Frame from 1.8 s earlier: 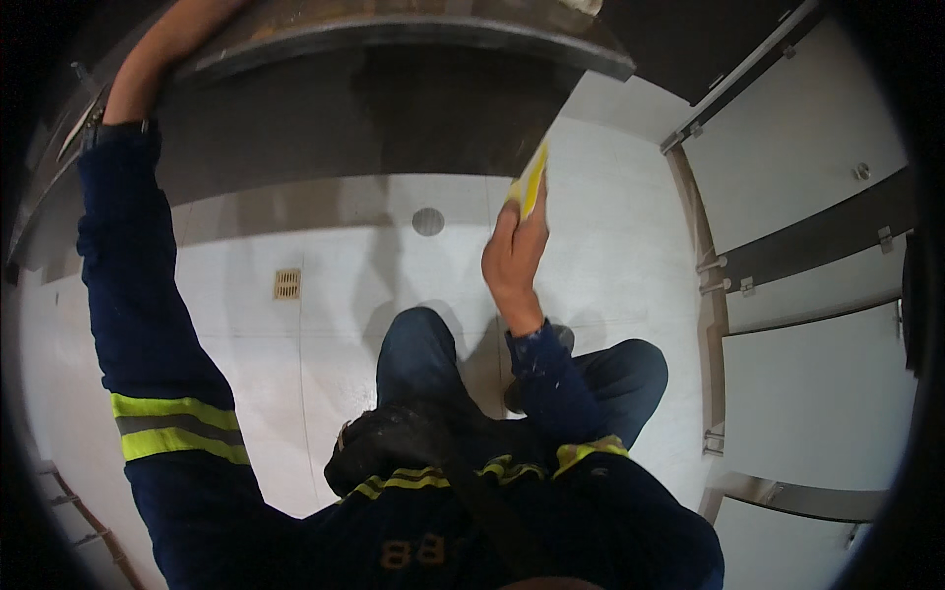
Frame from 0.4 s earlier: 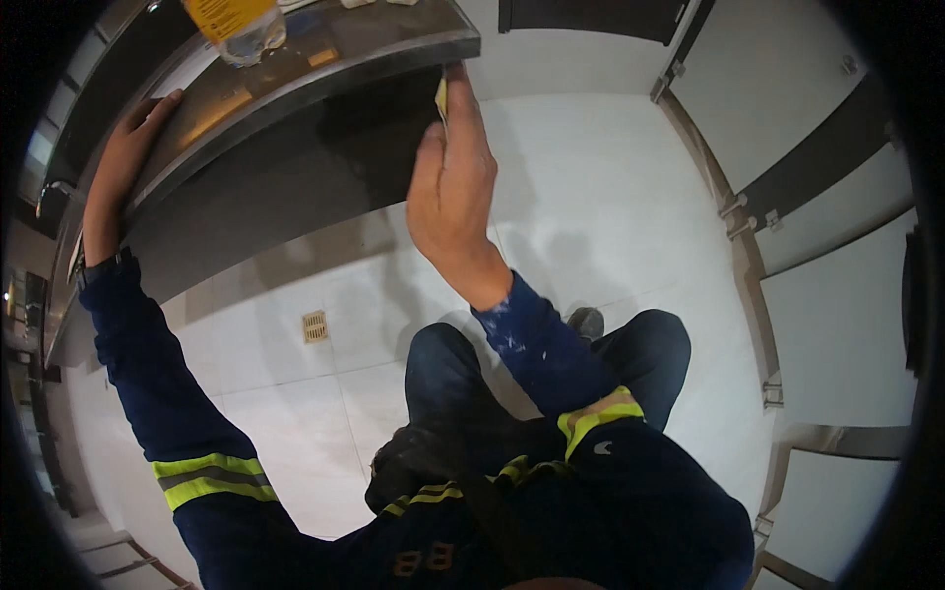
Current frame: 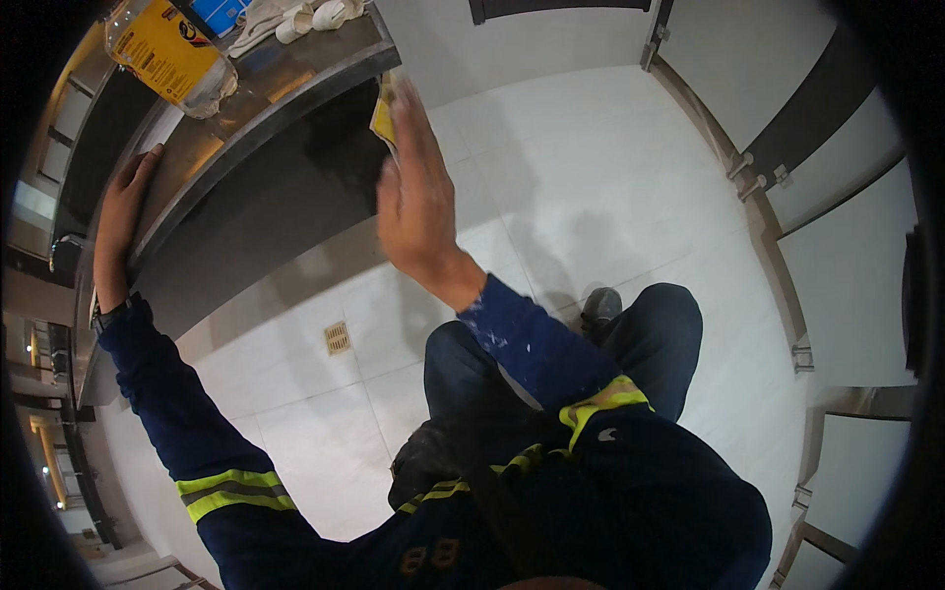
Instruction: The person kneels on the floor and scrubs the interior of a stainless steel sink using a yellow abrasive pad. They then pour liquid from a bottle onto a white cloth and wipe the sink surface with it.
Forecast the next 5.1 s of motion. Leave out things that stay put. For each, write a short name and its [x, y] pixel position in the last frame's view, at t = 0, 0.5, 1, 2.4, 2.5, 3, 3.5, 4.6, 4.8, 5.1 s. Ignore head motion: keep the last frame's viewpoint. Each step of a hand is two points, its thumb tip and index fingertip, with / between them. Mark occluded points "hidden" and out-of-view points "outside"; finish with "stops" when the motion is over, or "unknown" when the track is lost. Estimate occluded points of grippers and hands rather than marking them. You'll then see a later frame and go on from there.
yellow sandpaper sheet: [382, 118] [392, 111] [432, 187] [411, 181] [444, 231] [479, 219] [469, 217] [449, 199] [443, 200] [478, 190]
left hand: [151, 154]/[151, 157] [150, 155]/[153, 158] [150, 155]/[150, 157] [111, 158]/[108, 148] [93, 174]/[83, 153] [418, 236]/[428, 172] [423, 262]/[447, 205] [94, 156]/[92, 149] [130, 153]/[130, 152] [134, 162]/[134, 168]
right hand: [398, 176]/[408, 104] [385, 135]/[409, 75] [420, 209]/[435, 150] [414, 229]/[428, 171] [445, 249]/[455, 210] [486, 226]/[489, 207] [486, 210]/[487, 210] [428, 174]/[450, 166] [424, 168]/[445, 167] [486, 166]/[498, 162]

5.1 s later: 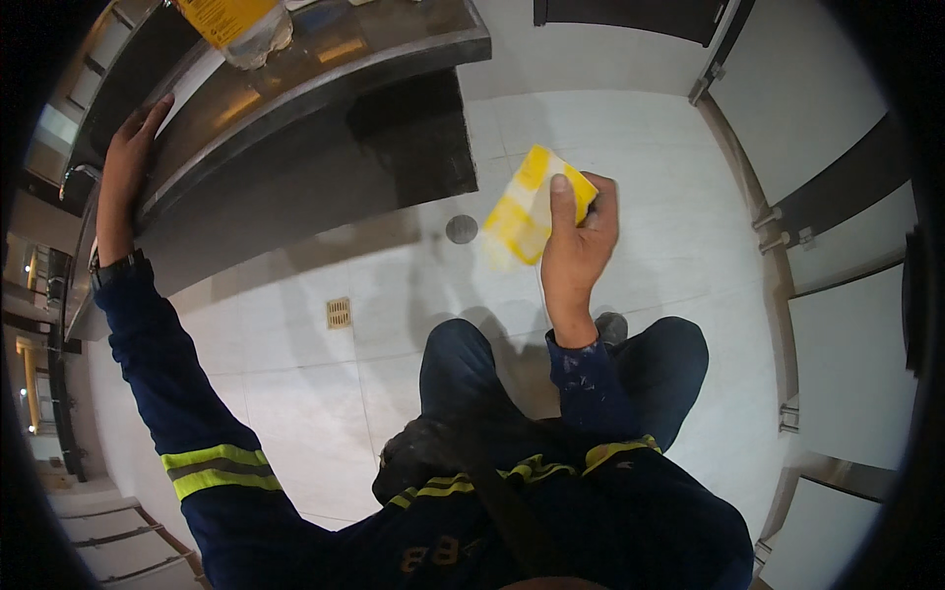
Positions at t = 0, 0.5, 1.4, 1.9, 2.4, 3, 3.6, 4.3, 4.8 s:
yellow sandpaper sheet: [534, 204] [476, 180] [469, 99] [454, 108] [451, 106] [470, 180] [437, 96] [517, 210] [485, 200]
right hand: [548, 182]/[559, 180] [434, 201]/[502, 144] [446, 124]/[492, 60] [444, 162]/[488, 93] [441, 159]/[483, 91] [456, 199]/[489, 138] [448, 154]/[484, 88] [534, 208]/[533, 190] [479, 171]/[501, 172]

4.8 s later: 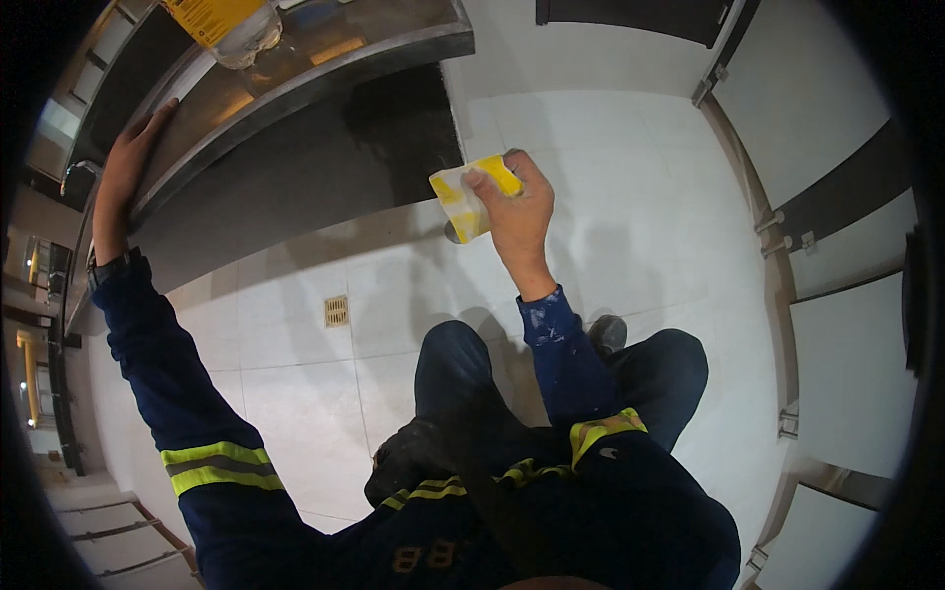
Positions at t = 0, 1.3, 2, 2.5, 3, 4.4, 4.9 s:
yellow sandpaper sheet: [471, 198] [434, 131] [491, 145] [527, 129] [518, 206] [419, 183] [438, 212]
right hand: [465, 168]/[487, 170] [433, 94]/[455, 95] [488, 96]/[502, 71] [457, 60]/[505, 46] [473, 183]/[519, 151] [465, 147]/[480, 137] [461, 160]/[478, 174]

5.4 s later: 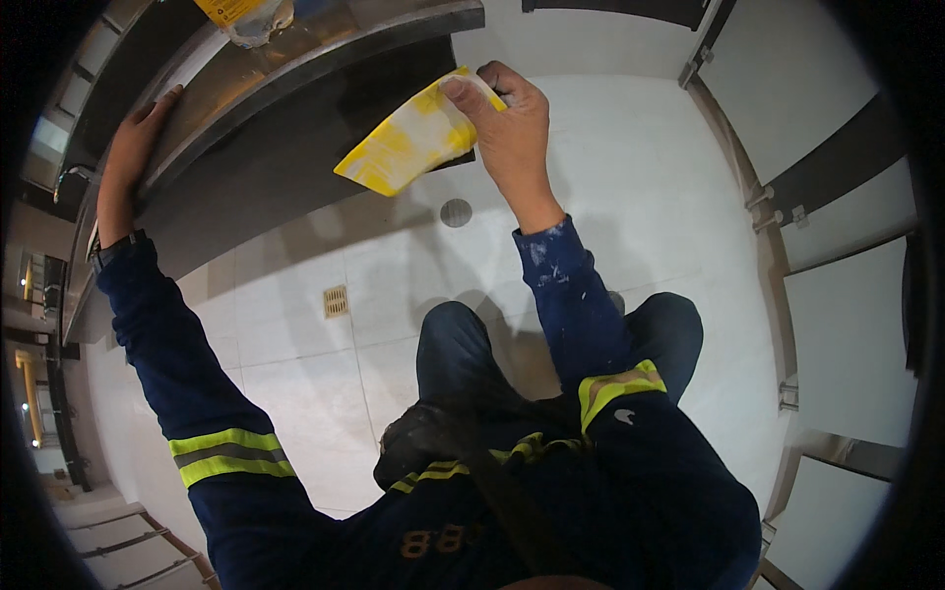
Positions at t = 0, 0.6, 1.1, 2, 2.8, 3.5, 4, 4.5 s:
yellow sandpaper sheet: [413, 136] [410, 124] [404, 119] [427, 138] [482, 199] [482, 146] [467, 93] [463, 87]
right hand: [446, 98]/[466, 115] [431, 70]/[456, 73] [422, 58]/[460, 58] [450, 57]/[457, 74] [503, 150]/[504, 153] [445, 208]/[491, 142] [393, 161]/[481, 83] [389, 171]/[482, 80]

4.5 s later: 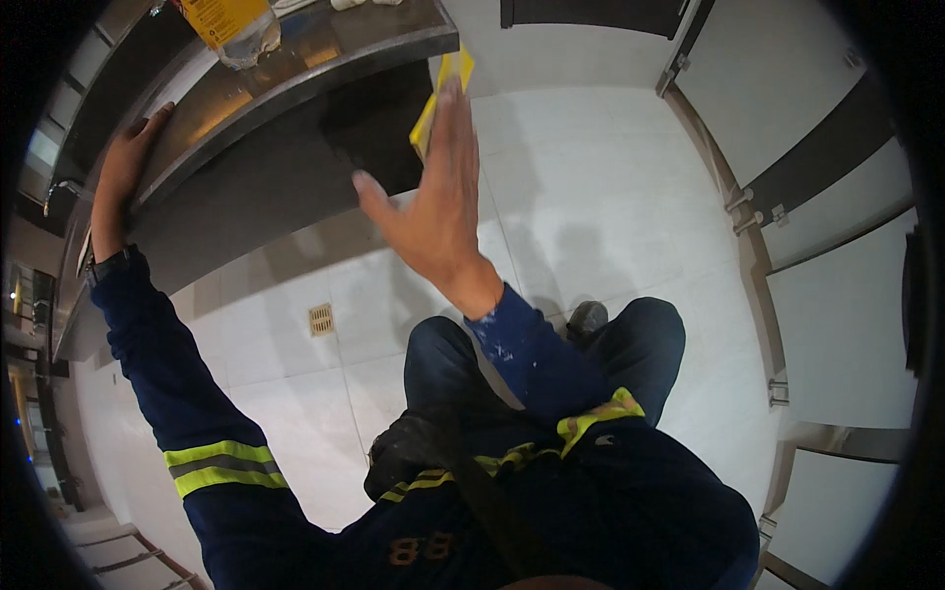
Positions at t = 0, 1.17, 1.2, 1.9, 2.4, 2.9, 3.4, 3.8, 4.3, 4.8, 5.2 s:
yellow sandpaper sheet: [436, 106] [428, 69] [429, 72] [519, 289] [506, 290] [499, 235] [472, 145] [391, 120] [405, 142] [543, 179] [426, 168]
left hand: [164, 108]/[161, 129] [164, 109]/[161, 131] [164, 109]/[162, 130] [141, 123]/[151, 97] [106, 167]/[110, 142] [130, 145]/[135, 123] [150, 116]/[148, 132] [159, 109]/[153, 131] [160, 107]/[154, 124] stops
right hand: [366, 189]/[452, 98] [333, 147]/[446, 57] [339, 151]/[446, 64] [549, 206]/[565, 203] [502, 277]/[497, 262] [501, 252]/[499, 239] [440, 187]/[467, 142] [395, 117]/[440, 58] [394, 176]/[440, 119] [584, 172]/[576, 170] [451, 167]/[471, 153]

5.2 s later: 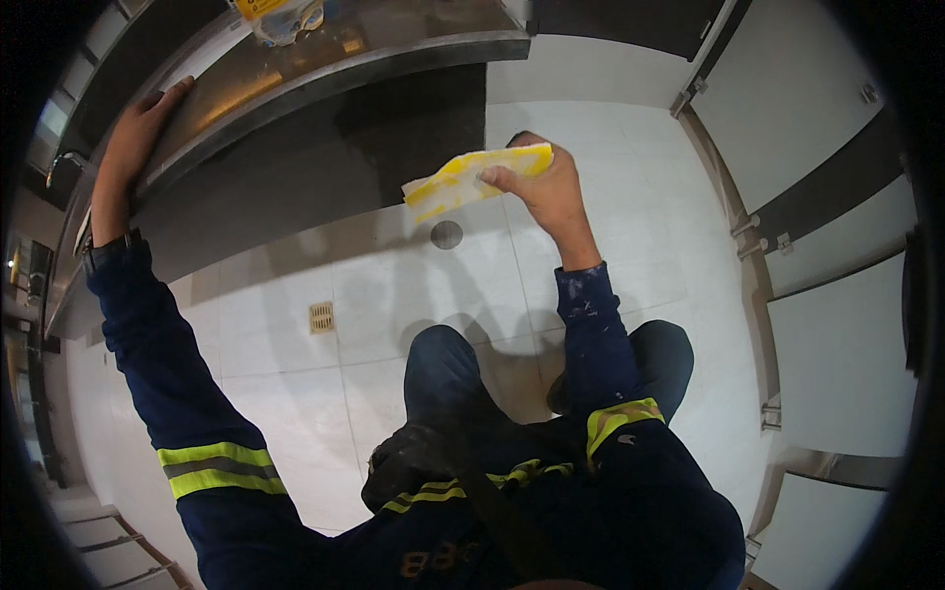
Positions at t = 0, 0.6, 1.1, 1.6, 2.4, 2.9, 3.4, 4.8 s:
yellow sandpaper sheet: [472, 178] [469, 187] [483, 265] [536, 217] [494, 182] [485, 196] [490, 163] [439, 106]
left hand: [183, 82]/[175, 103] [181, 83]/[173, 101] [182, 82]/[172, 105] [180, 83]/[171, 104] [181, 81]/[175, 103] [184, 81]/[175, 102] [175, 87]/[169, 106] [130, 117]/[140, 97]
right hand: [481, 175]/[501, 163] [471, 180]/[487, 163] [491, 249]/[499, 243] [550, 190]/[546, 181] [488, 164]/[504, 152] [472, 183]/[495, 169] [463, 144]/[491, 129] [487, 76]/[498, 57]

